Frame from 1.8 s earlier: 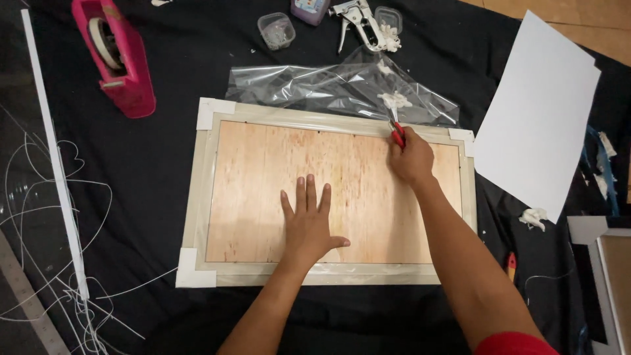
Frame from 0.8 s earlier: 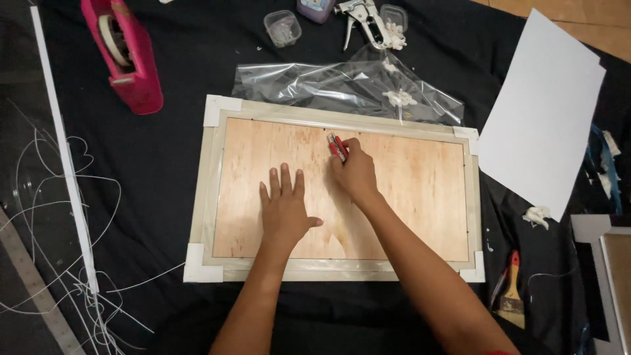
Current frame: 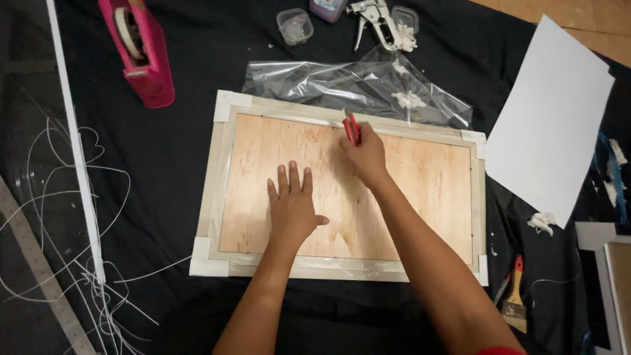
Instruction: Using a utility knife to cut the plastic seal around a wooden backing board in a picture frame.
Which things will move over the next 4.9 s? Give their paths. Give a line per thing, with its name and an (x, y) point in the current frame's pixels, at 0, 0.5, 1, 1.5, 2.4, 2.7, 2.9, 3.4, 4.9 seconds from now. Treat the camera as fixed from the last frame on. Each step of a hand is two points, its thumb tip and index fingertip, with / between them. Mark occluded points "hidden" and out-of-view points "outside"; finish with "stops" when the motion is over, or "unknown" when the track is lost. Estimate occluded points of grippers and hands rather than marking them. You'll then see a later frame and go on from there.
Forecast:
red utility knife: (352, 128) (338, 122) (346, 117) (395, 144) (448, 236) (452, 230) (453, 230) (502, 213) (453, 274)
left hand: (325, 220)/(306, 170) (324, 220)/(306, 171) (326, 221)/(307, 170) (332, 208)/(304, 170) (388, 273)/(385, 229) (405, 266)/(409, 222) (413, 265)/(418, 228) (421, 267)/(425, 228) (405, 251)/(407, 213)
right hand: (341, 141)/(350, 136) (335, 133)/(342, 125) (336, 127)/(350, 125) (383, 153)/(389, 146) (443, 247)/(444, 244) (450, 242)/(448, 238) (454, 242)/(451, 239) (496, 228)/(489, 221) (446, 285)/(437, 267)

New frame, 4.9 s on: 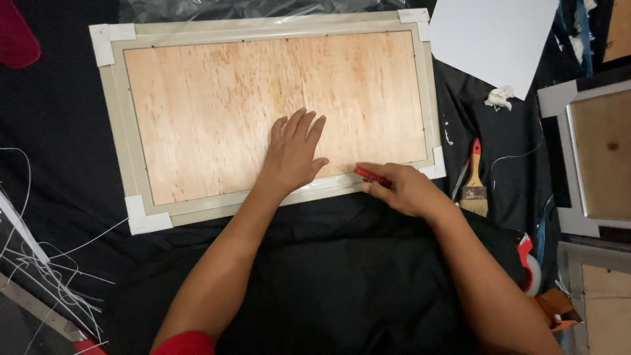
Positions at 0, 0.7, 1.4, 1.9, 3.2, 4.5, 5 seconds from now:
red utility knife: (373, 177) (364, 180) (388, 163) (396, 149) (466, 159) (396, 144) (403, 151)
plywood backing board: (281, 111) (281, 111) (281, 111) (281, 111) (290, 107) (147, 38) (46, 138)
left hand: (326, 161)/(322, 119) (327, 177)/(328, 120) (332, 162)/(345, 148) (332, 166)/(343, 159) (302, 160)/(318, 141) (41, 124)/(61, 115) (70, 118)/(74, 116)
right hand: (363, 188)/(360, 172) (365, 187)/(359, 176) (380, 180)/(384, 175) (372, 167)/(379, 169) (466, 129)/(459, 145) (369, 152)/(387, 155) (419, 118)/(399, 137)

